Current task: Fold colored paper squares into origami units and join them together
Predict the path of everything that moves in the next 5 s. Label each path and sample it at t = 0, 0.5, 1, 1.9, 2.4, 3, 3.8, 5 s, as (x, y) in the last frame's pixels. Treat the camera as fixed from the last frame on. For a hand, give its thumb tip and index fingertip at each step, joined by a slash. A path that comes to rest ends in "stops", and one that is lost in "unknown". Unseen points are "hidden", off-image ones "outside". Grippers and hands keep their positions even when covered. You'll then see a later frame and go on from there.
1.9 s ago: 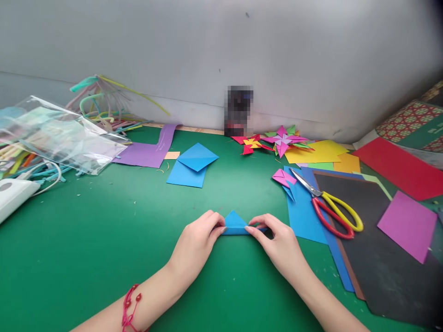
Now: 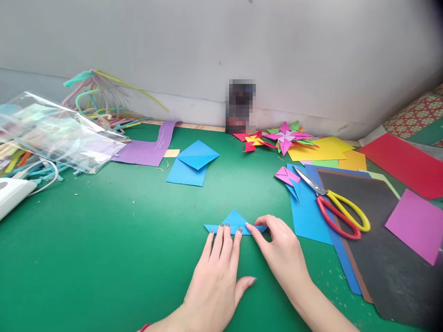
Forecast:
left hand: (253, 275)/(241, 233) (253, 275)/(242, 234) (254, 279)/(239, 236) (249, 271)/(229, 236) (247, 269)/(229, 237) (241, 259)/(239, 234) (236, 257)/(238, 234) (238, 252)/(238, 227)
right hand: (253, 226)/(256, 227) (254, 258)/(247, 232) (247, 258)/(247, 230) (249, 254)/(246, 229) (249, 254)/(246, 229) (246, 253)/(245, 226) (244, 249)/(239, 226) (247, 248)/(240, 227)

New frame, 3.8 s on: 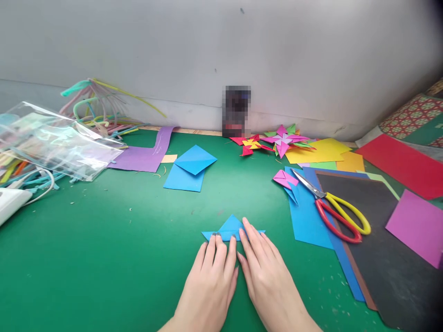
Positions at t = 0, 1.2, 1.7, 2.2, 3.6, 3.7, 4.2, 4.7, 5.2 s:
right hand: (244, 256)/(238, 232) (246, 255)/(239, 232) (247, 254)/(239, 232) (246, 256)/(239, 232) (244, 256)/(238, 234) (246, 259)/(238, 236) (256, 269)/(239, 242) (257, 264)/(239, 242) (255, 259)/(240, 234)

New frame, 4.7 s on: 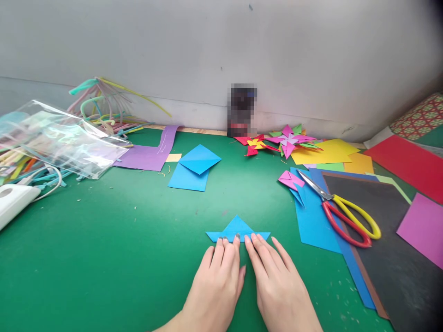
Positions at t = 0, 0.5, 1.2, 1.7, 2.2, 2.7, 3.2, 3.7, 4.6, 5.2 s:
right hand: (262, 267)/(244, 243) (260, 261)/(245, 236) (260, 259)/(245, 240) (259, 257)/(244, 232) (257, 257)/(243, 234) (257, 263)/(242, 236) (258, 269)/(246, 242) (259, 269)/(244, 243) (256, 268)/(244, 245) (257, 265)/(241, 245)

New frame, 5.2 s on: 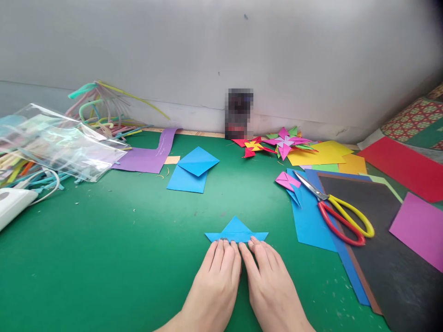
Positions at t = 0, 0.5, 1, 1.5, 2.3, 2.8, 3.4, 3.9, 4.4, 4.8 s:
blue folded origami paper: (236, 231) (236, 230) (235, 230) (236, 230) (239, 230) (252, 201) (260, 214) (262, 209) (259, 207) (258, 207)
left hand: (234, 270)/(238, 246) (234, 272)/(237, 249) (235, 278)/(240, 250) (234, 271)/(241, 246) (218, 245)/(231, 237) (242, 211)/(241, 197) (255, 222)/(256, 232) (248, 213)/(244, 231) (246, 215)/(252, 217) (247, 215)/(250, 204)
right hand: (256, 265)/(240, 245) (255, 264)/(241, 243) (251, 268)/(237, 245) (252, 261)/(239, 242) (267, 231)/(264, 225) (285, 197)/(266, 195) (266, 204)/(267, 212) (269, 200)/(269, 208) (268, 201)/(262, 206) (267, 201)/(257, 187)

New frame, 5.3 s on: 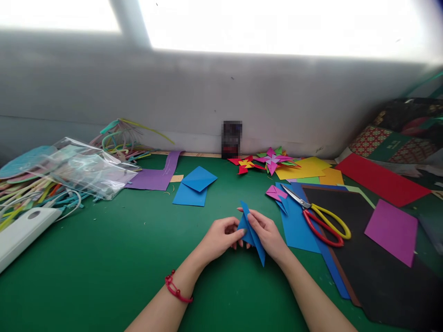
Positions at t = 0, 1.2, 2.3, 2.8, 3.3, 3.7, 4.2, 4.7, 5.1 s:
blue folded origami paper: (249, 231) (233, 222) (239, 215) (240, 214) stops
left hand: (248, 230)/(246, 234) (233, 212)/(234, 221) (237, 214)/(247, 214) (247, 223)/(252, 210) (245, 222)/(251, 213) (242, 218)/(248, 220) (244, 218)/(249, 218) (248, 225)/(251, 225) (250, 225)/(252, 219)
right hand: (250, 216)/(240, 209) (243, 233)/(237, 222) (247, 220)/(246, 219) (250, 220)/(250, 219) (249, 218)/(250, 218) (249, 218)/(250, 217) (250, 215)/(249, 213) (252, 213)/(256, 208) (253, 213)/(257, 207)

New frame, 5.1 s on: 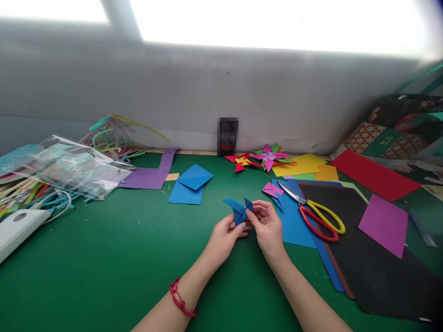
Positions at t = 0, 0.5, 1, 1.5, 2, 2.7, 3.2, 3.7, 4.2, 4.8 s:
blue folded origami paper: (239, 212) (243, 209) (235, 221) (236, 227) (230, 224) (229, 221) (228, 222) (227, 223) (231, 226) (230, 233)
left hand: (246, 222)/(248, 216) (245, 220)/(251, 227) (235, 215)/(233, 208) (231, 215)/(237, 217) (228, 211)/(228, 219) (225, 210)/(226, 218) (226, 210)/(226, 217) (229, 211)/(232, 215) (232, 216)/(234, 222) (233, 217)/(231, 227)
right hand: (249, 211)/(254, 205) (253, 208)/(258, 203) (243, 217)/(246, 200) (244, 222)/(249, 193) (239, 222)/(236, 218) (242, 218)/(239, 230) (237, 225)/(240, 233) stops

